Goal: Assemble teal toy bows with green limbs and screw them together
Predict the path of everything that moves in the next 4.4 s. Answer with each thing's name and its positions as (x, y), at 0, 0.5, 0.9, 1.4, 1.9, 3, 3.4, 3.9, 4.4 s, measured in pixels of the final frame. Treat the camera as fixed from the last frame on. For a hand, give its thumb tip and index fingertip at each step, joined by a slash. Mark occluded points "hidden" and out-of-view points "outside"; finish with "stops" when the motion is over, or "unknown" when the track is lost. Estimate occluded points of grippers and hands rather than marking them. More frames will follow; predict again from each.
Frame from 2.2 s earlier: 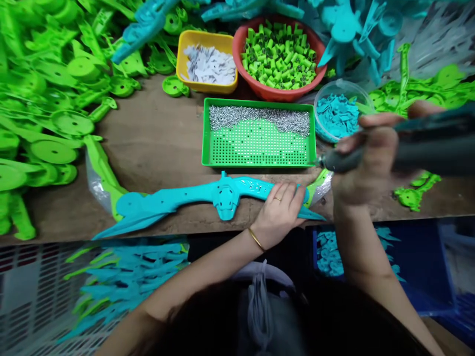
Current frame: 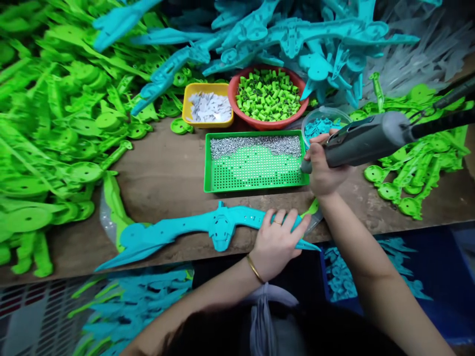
teal toy bow with green limbs: (221, 225) (222, 225) (221, 226) (222, 226) (222, 227) (228, 233) (252, 266) (234, 281) (269, 241)
grey electric screwdriver: (381, 159) (359, 147) (360, 153) (432, 153) (448, 150) (400, 136) (414, 100) stops
left hand: (299, 250)/(310, 217) (299, 251)/(309, 217) (299, 250)/(310, 217) (298, 250)/(309, 218) (297, 251)/(308, 218) (283, 245)/(293, 232) (319, 267)/(343, 244) (357, 300)/(372, 271) (101, 236)/(107, 216)

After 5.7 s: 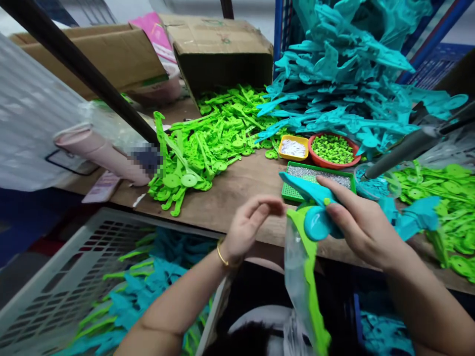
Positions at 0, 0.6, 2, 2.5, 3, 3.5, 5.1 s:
teal toy bow with green limbs: (393, 220) (378, 230) (335, 207) (353, 200) (347, 198) (325, 211) (368, 230)
left hand: (274, 215)/(286, 207) (299, 213)/(292, 199) (310, 205)/(305, 183) (444, 234)/(445, 206) (384, 238)/(405, 217) (370, 251)/(367, 239) (255, 206)/(245, 195)
right hand: (322, 211)/(313, 180) (319, 216)/(305, 195) (416, 241)/(415, 240) (456, 258)/(428, 254) (449, 258)/(425, 280) (443, 280)/(460, 269) unknown

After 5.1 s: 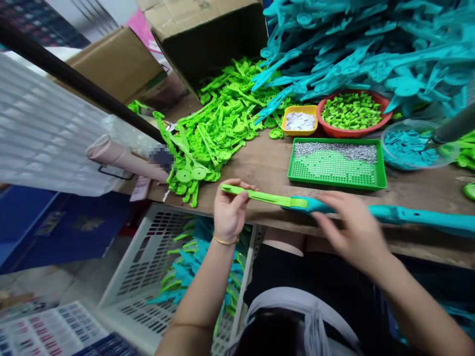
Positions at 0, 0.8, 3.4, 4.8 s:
teal toy bow with green limbs: (393, 214) (385, 212) (203, 220) (229, 211)
left hand: (250, 193)/(240, 183) (266, 209)/(263, 198) (227, 218)/(220, 204) (236, 215)/(225, 198)

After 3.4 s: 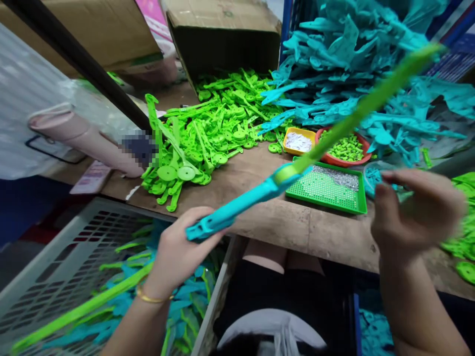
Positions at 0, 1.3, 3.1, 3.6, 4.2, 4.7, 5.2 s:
teal toy bow with green limbs: (202, 229) (231, 221) (154, 293) hidden hidden hidden hidden
teal bow half shell with LED wires: hidden hidden hidden hidden hidden outside (330, 235)
left hand: (230, 229)/(223, 212) (238, 226)/(226, 206) (187, 269)/(183, 266) (295, 270)/(298, 269) (313, 273)/(316, 273) (413, 321)/(416, 299) (305, 233)/(306, 234)
right hand: (355, 182)/(367, 162) (262, 188)/(264, 190) (290, 234)/(293, 226) outside (391, 327)/(394, 333) (397, 325)/(382, 317) (336, 246)/(330, 232)

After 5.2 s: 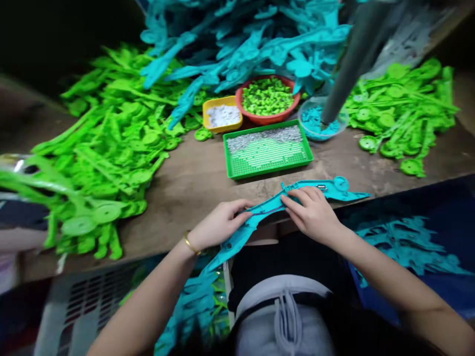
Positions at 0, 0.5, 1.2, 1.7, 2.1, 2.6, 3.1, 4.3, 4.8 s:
teal bow half shell with LED wires: (281, 201) (273, 198) (275, 197) (294, 191) (275, 197) (273, 195) (275, 188) (276, 190) (275, 185)
left hand: (255, 213)/(260, 211) (206, 228)/(206, 227) (190, 236)/(186, 233) (234, 254)/(234, 253) (172, 261)/(174, 262) (198, 222)/(203, 222) (220, 204)/(220, 207) (278, 173)/(287, 178) (292, 197)/(298, 194)
right hand: (289, 208)/(281, 198) (275, 195)/(272, 189) (277, 193)/(275, 187) unknown

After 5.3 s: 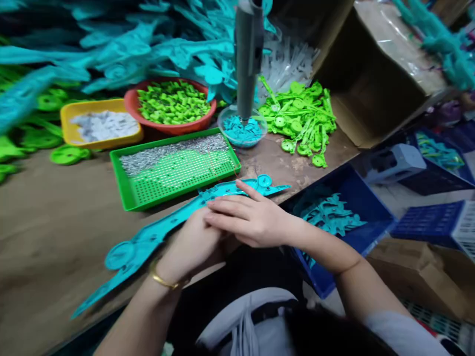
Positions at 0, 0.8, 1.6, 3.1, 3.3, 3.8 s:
teal bow half shell with LED wires: (208, 203) (192, 212) (205, 207) (208, 212) stops
left hand: (240, 213)/(234, 219) (180, 211)/(184, 214) (194, 215)/(196, 213) (199, 225)/(200, 225) stops
right hand: (239, 222)/(216, 214) (211, 218)/(210, 218) (233, 189)/(233, 190) (227, 194)/(238, 202) (217, 198)/(234, 208) (227, 194)/(239, 201)

